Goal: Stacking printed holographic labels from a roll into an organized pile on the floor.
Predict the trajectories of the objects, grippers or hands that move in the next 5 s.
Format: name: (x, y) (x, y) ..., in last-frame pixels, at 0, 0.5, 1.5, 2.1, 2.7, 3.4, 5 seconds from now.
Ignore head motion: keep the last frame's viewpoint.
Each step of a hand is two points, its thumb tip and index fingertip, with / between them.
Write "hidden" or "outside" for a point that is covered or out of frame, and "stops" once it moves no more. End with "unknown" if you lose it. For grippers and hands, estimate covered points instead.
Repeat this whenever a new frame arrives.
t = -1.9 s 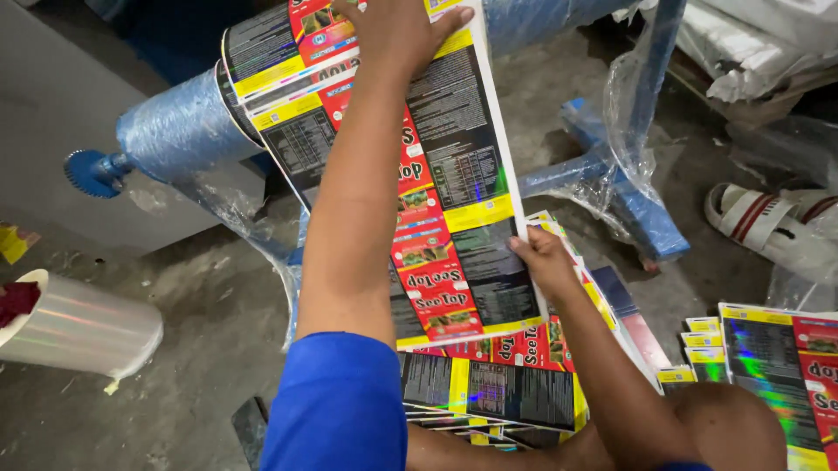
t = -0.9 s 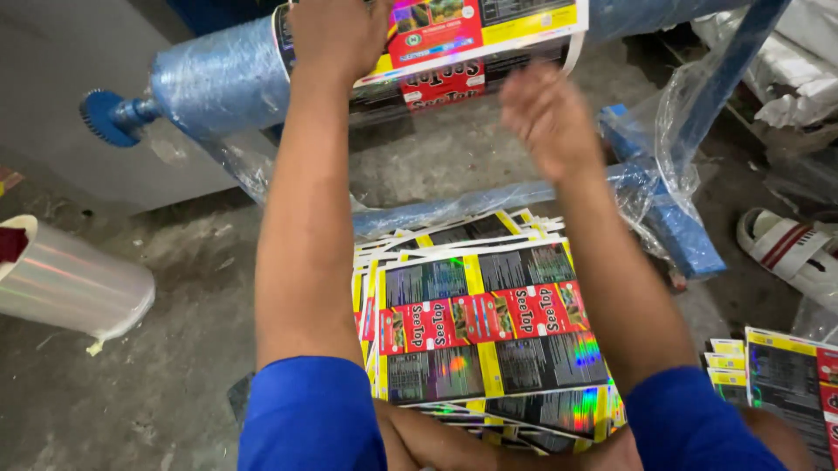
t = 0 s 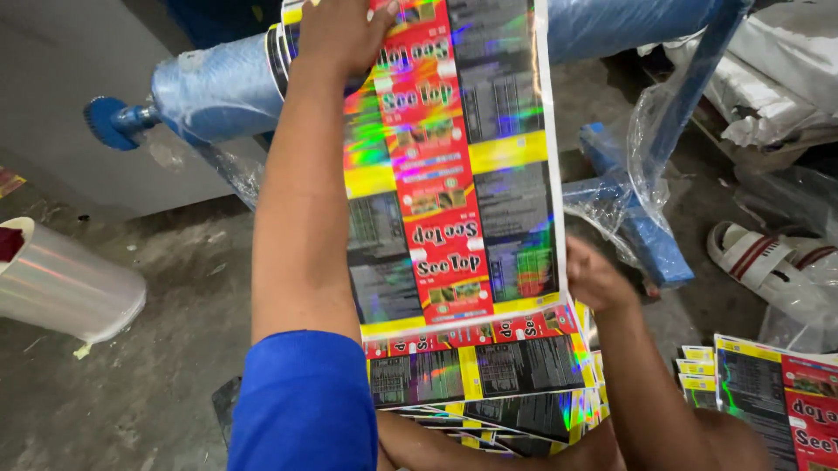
roll of printed labels on blue roller: (406, 33) (398, 35) (422, 48) (426, 47) (427, 49) (425, 42) hidden
holographic SeeTop label sheet: (432, 167) (435, 206) (468, 343) (468, 343) (468, 343) (468, 343) hidden
holographic SeeTop label sheet: hidden hidden (419, 2) (407, 48) (408, 52) (419, 52) (428, 276)
left hand: (392, 7)/outside (427, 25)/outside (396, 9)/outside (424, 77)/(391, 28) (429, 81)/(391, 31) (429, 89)/(394, 41) unknown
right hand: (564, 258)/(546, 236) (527, 212)/(518, 206) (491, 201)/(493, 185) (569, 61)/(562, 56) (576, 31)/(567, 34) (562, 47)/(558, 53) (534, 301)/(532, 305)

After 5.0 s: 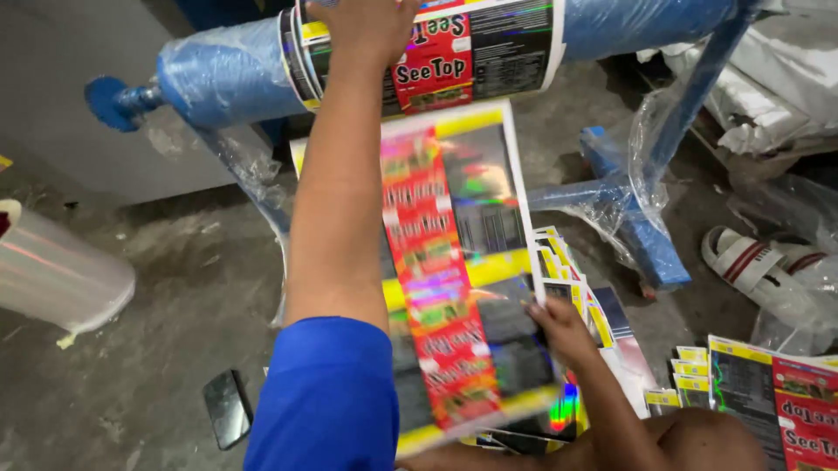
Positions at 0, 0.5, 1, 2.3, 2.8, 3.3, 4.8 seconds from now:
holographic SeeTop label sheet: (432, 277) (462, 315) (439, 329) (439, 329) hidden hidden hidden
holographic SeeTop label sheet: hidden (428, 20) (430, 48) (446, 208) (480, 332) (440, 333) (440, 333)
right hand: (535, 305)/(533, 309) (495, 234)/(496, 229) (534, 73)/(522, 75) (542, 246)/(538, 245) (533, 271)/(535, 260) (572, 68)/(557, 75) (576, 66)/(569, 62)

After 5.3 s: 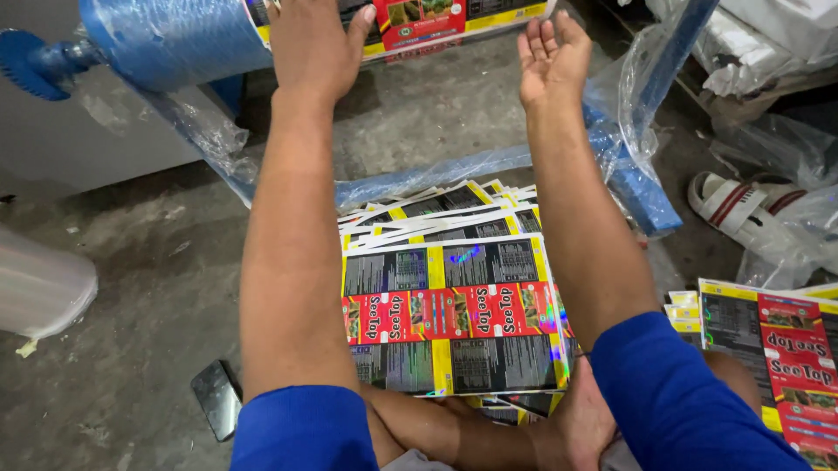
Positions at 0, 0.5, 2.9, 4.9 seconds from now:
roll of printed labels on blue roller: (406, 18) hidden (395, 4) hidden
holographic SeeTop label sheet: (419, 18) (415, 19) (471, 328) (471, 328)
holographic SeeTop label sheet: hidden hidden outside (415, 151)
right hand: (568, 14)/(562, 15) (545, 3)/(556, 2) (504, 123)/(506, 108) (520, 226)/(513, 224)

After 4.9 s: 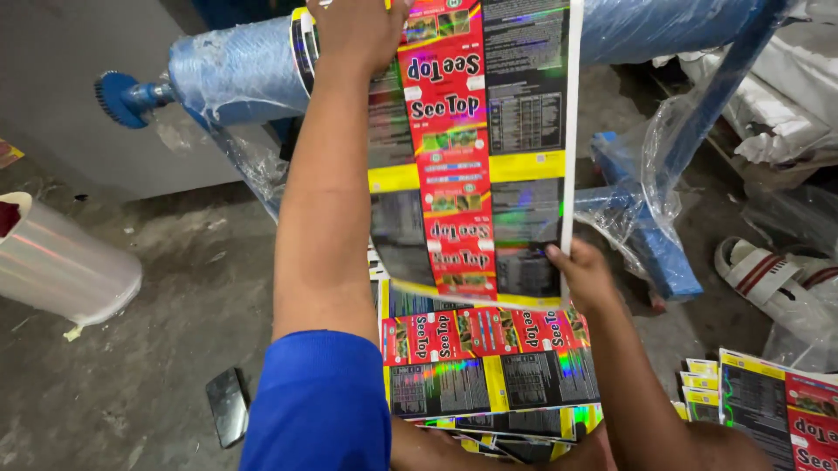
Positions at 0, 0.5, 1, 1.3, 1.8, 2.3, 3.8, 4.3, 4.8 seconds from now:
roll of printed labels on blue roller: hidden hidden hidden (427, 47) (442, 37) (449, 31) (429, 22) (437, 28) hidden
holographic SeeTop label sheet: (452, 170) (422, 183) (468, 339) (449, 336) (449, 336) (449, 336) (449, 336) (449, 336) hidden
holographic SeeTop label sheet: hidden hidden hidden (423, 6) (434, 32) (447, 23) (450, 182) (428, 225) (456, 334)
right hand: (546, 249)/(540, 247) (511, 278)/(510, 283) (547, 285)/(543, 269) (556, 110)/(555, 92) (582, 43)/(573, 39) (593, 20)/(580, 27) (555, 265)/(546, 257) (517, 311)/(519, 320) (521, 270)/(516, 252)

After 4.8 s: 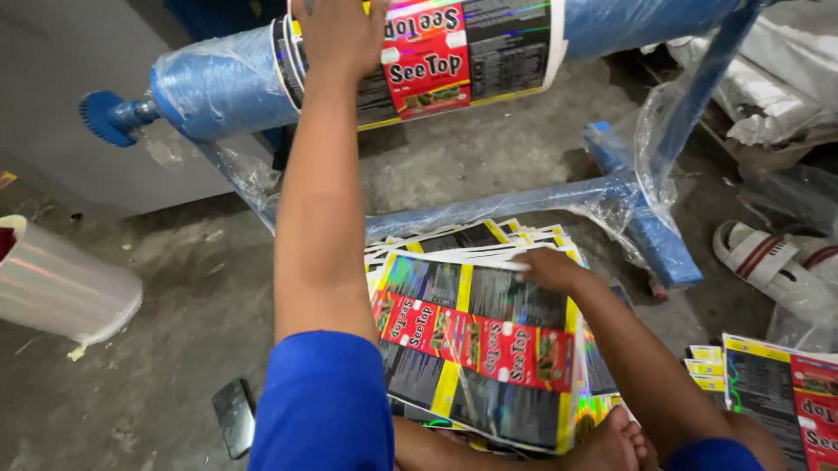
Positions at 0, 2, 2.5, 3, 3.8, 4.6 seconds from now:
roll of printed labels on blue roller: hidden hidden (415, 63) (418, 63) (424, 61) (412, 38)
holographic SeeTop label sheet: hidden (440, 184) (447, 304) (473, 330) stops
holographic SeeTop label sheet: hidden hidden hidden hidden (435, 73) (428, 132)
right hand: (518, 271)/(512, 253) (533, 219)/(525, 217) (538, 287)/(536, 291) (481, 218)/(483, 210) (547, 74)/(551, 75) (548, 239)/(539, 231)

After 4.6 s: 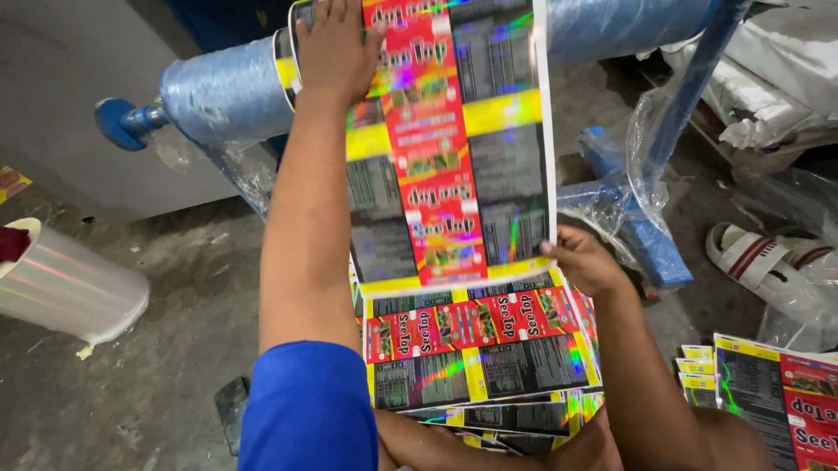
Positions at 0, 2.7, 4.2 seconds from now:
roll of printed labels on blue roller: (412, 39) (410, 63) (409, 53)
holographic SeeTop label sheet: (427, 131) (457, 339) (422, 334)
left hand: (381, 27)/outside outside (400, 44)/(368, 2)
right hand: (544, 238)/(535, 230) (502, 276)/(501, 269) (542, 208)/(542, 211)

